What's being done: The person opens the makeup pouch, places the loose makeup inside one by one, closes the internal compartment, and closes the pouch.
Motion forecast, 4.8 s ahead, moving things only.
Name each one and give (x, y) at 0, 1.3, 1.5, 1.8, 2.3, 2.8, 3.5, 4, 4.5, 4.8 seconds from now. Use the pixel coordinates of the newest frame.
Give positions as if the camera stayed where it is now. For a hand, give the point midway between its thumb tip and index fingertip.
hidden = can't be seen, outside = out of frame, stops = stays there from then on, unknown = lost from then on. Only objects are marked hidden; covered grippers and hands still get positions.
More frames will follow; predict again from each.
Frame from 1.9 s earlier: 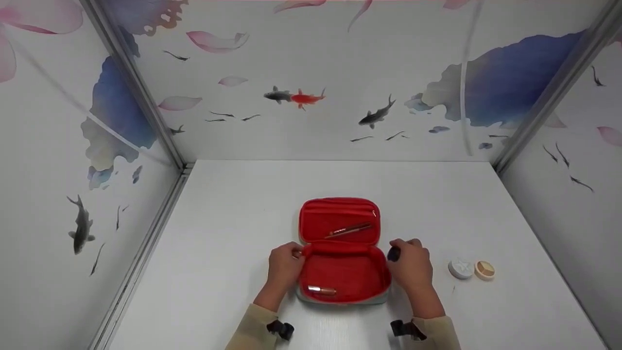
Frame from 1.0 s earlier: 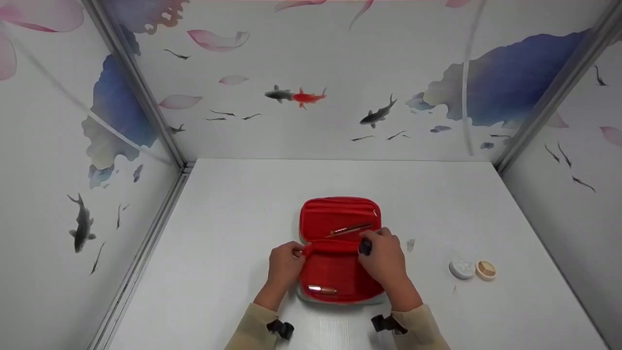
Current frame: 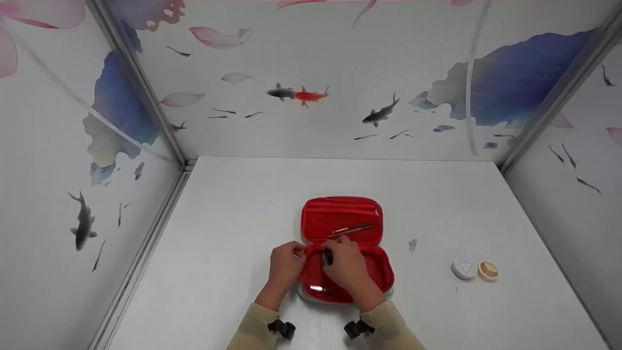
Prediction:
dark blue round jar: (329, 257) (319, 264) stops
right hand: (328, 258) (317, 265) (318, 266) (321, 264) (341, 257) (369, 246) (399, 244) (415, 244) (437, 246) (451, 248)

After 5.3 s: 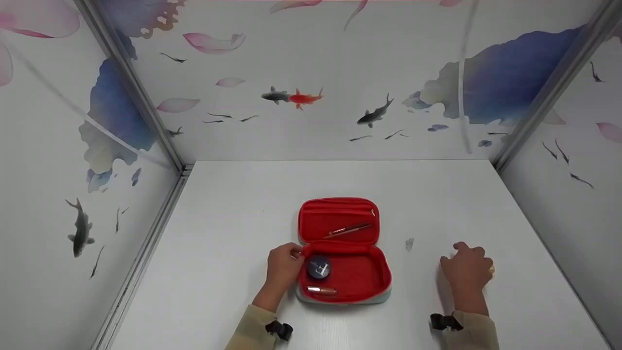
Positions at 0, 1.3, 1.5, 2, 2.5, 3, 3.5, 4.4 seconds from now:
white round jar: hidden (456, 264) (450, 261) (435, 256) (412, 247) (396, 243) (374, 247) (345, 259)
right hand: (454, 254) (452, 260) (449, 258) (432, 253) (410, 245) (394, 238) (372, 243) (343, 259)

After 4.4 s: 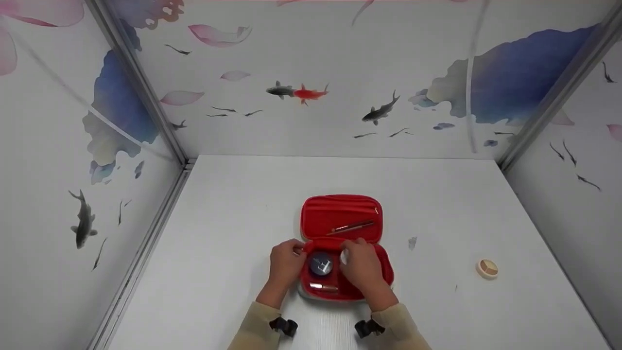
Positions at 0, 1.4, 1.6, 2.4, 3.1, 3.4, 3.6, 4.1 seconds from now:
right hand: (345, 256) (342, 261) (345, 261) (385, 249) (419, 248) (435, 248) (445, 249) (465, 252)

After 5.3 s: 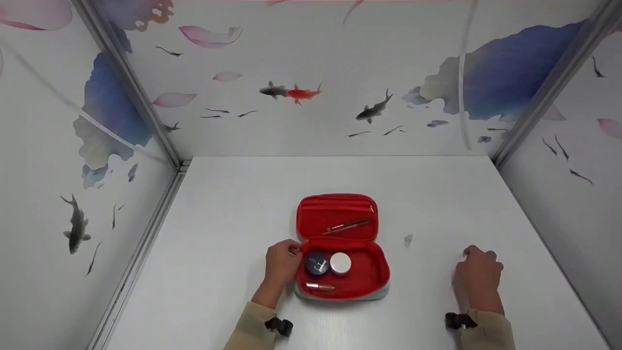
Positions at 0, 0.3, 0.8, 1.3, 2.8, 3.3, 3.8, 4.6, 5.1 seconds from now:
small cream and gold jar: (470, 260) (459, 255) (429, 248) (406, 246) (358, 259) (358, 262) (357, 266) stops
left hand: (307, 249) (307, 249) (307, 250) (306, 250) (307, 250) (306, 248) (299, 222) (310, 206) (372, 215)
right hand: (469, 258) (458, 253) (431, 247) (405, 244) (360, 260) (360, 258) (383, 214) stops

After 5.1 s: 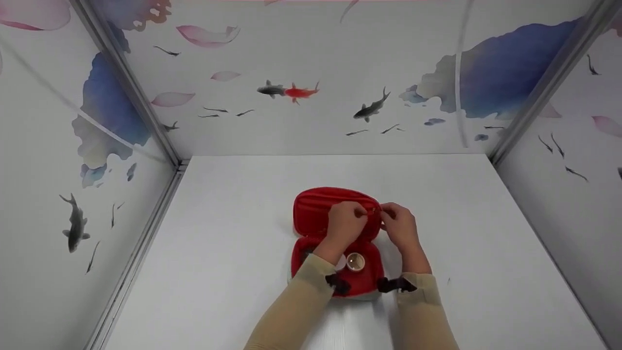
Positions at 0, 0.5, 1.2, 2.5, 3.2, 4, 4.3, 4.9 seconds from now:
left hand: (370, 212) (379, 215) (378, 216) (366, 221) (363, 222) (356, 224) (355, 224) (350, 225)

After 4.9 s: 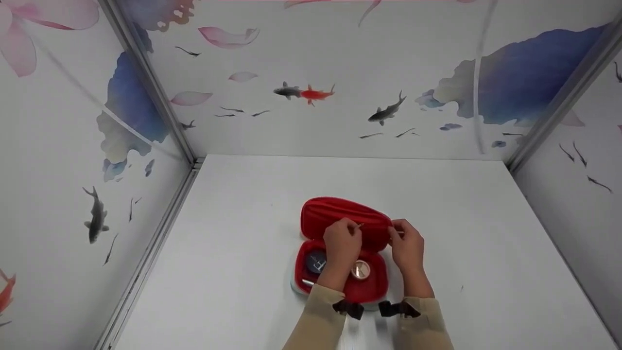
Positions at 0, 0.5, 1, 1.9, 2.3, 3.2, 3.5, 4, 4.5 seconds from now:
left hand: (362, 227) (359, 228) (356, 228) (349, 225) (346, 226) (338, 226) (337, 226) (331, 226) (327, 226)

